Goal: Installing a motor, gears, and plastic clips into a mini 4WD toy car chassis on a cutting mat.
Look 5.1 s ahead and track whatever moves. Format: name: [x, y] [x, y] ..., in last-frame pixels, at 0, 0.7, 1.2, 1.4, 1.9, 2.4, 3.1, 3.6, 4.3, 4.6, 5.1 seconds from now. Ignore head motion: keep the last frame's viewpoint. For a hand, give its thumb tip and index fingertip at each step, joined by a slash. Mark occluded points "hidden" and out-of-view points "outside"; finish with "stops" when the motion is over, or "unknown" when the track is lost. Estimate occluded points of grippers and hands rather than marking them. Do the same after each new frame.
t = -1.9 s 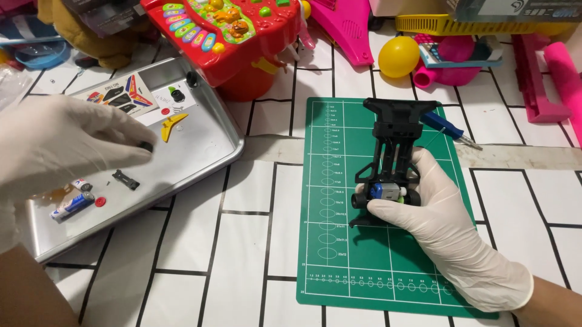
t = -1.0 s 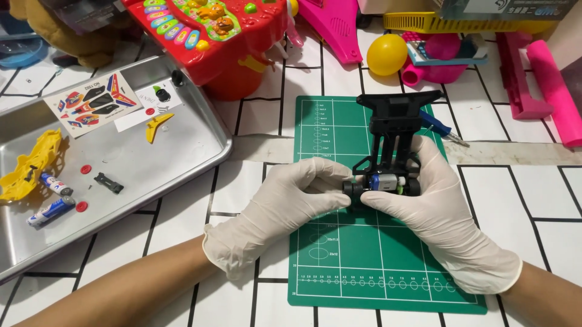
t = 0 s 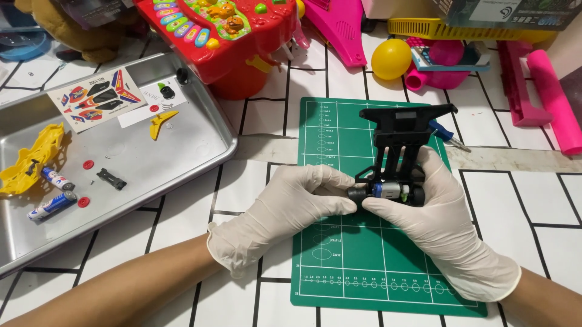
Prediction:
black toy car chassis with motor: [396, 163] [399, 169] [395, 170] [395, 170] [395, 171] [396, 174] [392, 182] [393, 172] stops
left hand: [353, 210]/[358, 188] [355, 214]/[354, 184] [353, 214]/[359, 191] [352, 215]/[359, 190] [352, 218]/[359, 191] [354, 220]/[359, 191] [354, 224]/[356, 197] [353, 219]/[358, 194] [356, 220]/[361, 197] [358, 213]/[361, 197] [359, 213]/[360, 200]
right hand: [365, 200]/[385, 150] [365, 206]/[389, 162] [364, 207]/[384, 163] [364, 208]/[381, 159] [365, 210]/[382, 162] [365, 210]/[385, 166] [365, 216]/[378, 170] [364, 210]/[381, 166] [364, 212]/[384, 170] [360, 211]/[376, 170] [361, 214]/[379, 173]

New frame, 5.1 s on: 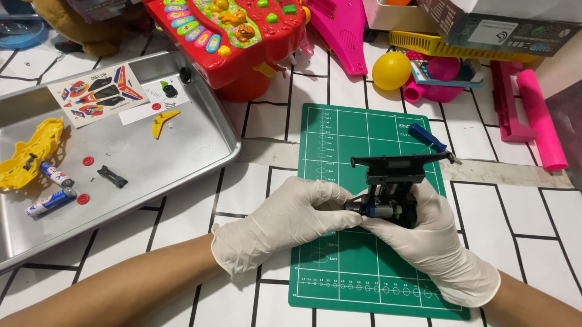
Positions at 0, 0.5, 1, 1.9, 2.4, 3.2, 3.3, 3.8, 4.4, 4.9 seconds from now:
left hand: [358, 222]/[359, 209] [356, 218]/[360, 202] [354, 222]/[358, 198] [357, 220]/[360, 200] [357, 220]/[361, 201] [358, 220]/[361, 204] [358, 221]/[360, 204] [358, 221]/[362, 205] [357, 223]/[362, 206] [353, 214]/[357, 196]
right hand: [360, 223]/[378, 184] [363, 219]/[382, 183] [362, 218]/[384, 181] [363, 218]/[381, 185] [365, 218]/[386, 182] [364, 220]/[384, 183] [363, 221]/[383, 183] [364, 221]/[385, 183] [365, 222]/[380, 184] [365, 212]/[387, 172]

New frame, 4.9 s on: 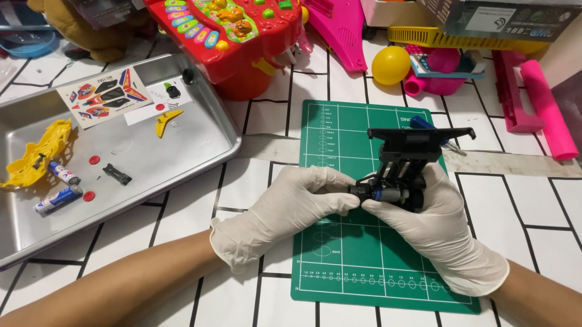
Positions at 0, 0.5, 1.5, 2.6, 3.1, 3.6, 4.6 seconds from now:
left hand: [354, 204]/[358, 187] [355, 206]/[359, 191] [357, 208]/[362, 187] [361, 210]/[362, 180] [361, 209]/[361, 181] [364, 206]/[362, 181] [365, 211]/[362, 185]
right hand: [366, 204]/[388, 163] [365, 206]/[386, 164] [367, 203]/[392, 162] [366, 196]/[387, 146] [366, 196]/[383, 154] [371, 197]/[390, 149] [371, 198]/[387, 148]

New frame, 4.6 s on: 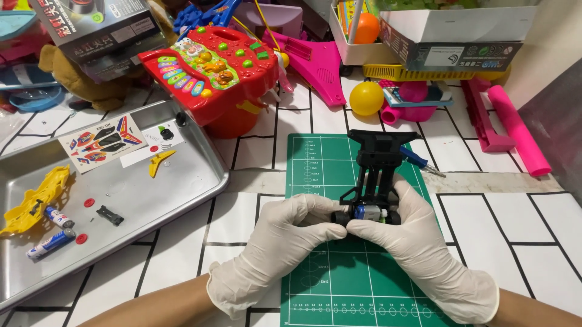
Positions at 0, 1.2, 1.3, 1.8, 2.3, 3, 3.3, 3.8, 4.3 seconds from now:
black toy car chassis with motor: [375, 183] [375, 188] [375, 188] [374, 192] [374, 190] [372, 195] [378, 192] stops
left hand: [343, 235]/[340, 210] [343, 241]/[336, 214] [342, 242]/[338, 215] [343, 250]/[334, 218] [341, 248]/[338, 218] [340, 250]/[336, 222] [343, 240]/[338, 214] [337, 237]/[334, 208] [338, 239]/[336, 215]
right hand: [349, 222]/[363, 174] [346, 227]/[363, 183] [346, 227]/[363, 183] [345, 233]/[362, 193] [347, 230]/[360, 181] [345, 236]/[360, 192] [347, 228]/[368, 190] [353, 228]/[368, 185] [349, 230]/[365, 192]

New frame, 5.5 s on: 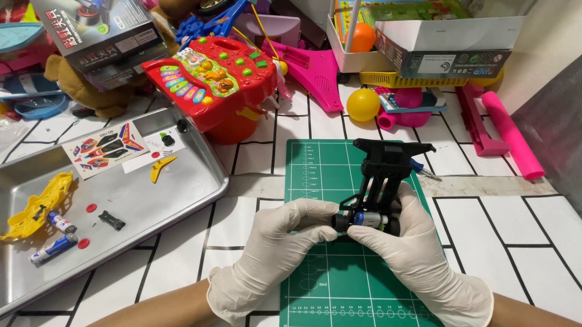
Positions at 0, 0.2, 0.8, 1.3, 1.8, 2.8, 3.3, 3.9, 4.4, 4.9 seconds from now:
black toy car chassis with motor: [378, 191] [378, 194] [375, 198] [374, 197] [371, 196] [361, 196] [351, 215] [350, 222] stops
small black wheel: [341, 223] [340, 226] [338, 230] [336, 230] [336, 229] [332, 228] [331, 248] stops
left hand: [335, 236]/[334, 210] [336, 236]/[333, 221] [326, 245]/[329, 224] [321, 234]/[323, 218] [321, 224]/[326, 220] [331, 236]/[335, 191] [332, 222]/[339, 205] [326, 224]/[335, 200] [328, 227]/[334, 204] [226, 204]/[195, 220]
right hand: [351, 228]/[366, 183] [350, 231]/[368, 190] [343, 234]/[363, 196] [343, 233]/[360, 196] [343, 233]/[359, 192] [352, 226]/[348, 180] [360, 219]/[345, 192] [416, 167]/[417, 148] [389, 179]/[380, 172] [383, 183]/[378, 167]

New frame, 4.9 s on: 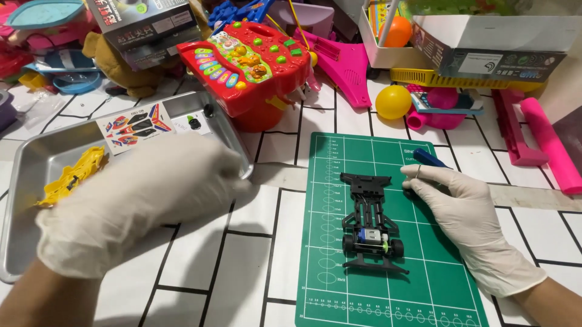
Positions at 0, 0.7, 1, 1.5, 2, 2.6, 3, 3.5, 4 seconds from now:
small black wheel: [195, 124] [200, 127] [202, 135] hidden hidden hidden hidden hidden hidden
left hand: [250, 190]/[219, 203] [201, 131]/[190, 136] [199, 138]/[200, 134] [239, 158]/[245, 151] [339, 202]/[351, 178] [338, 205]/[348, 184] stops
right hand: [410, 183]/[405, 166] [404, 189]/[399, 178] [406, 191]/[397, 183] [409, 189]/[396, 187] [403, 191]/[391, 188] [414, 207]/[402, 187] [409, 204]/[401, 189] [402, 202]/[395, 184] [403, 202]/[397, 182]

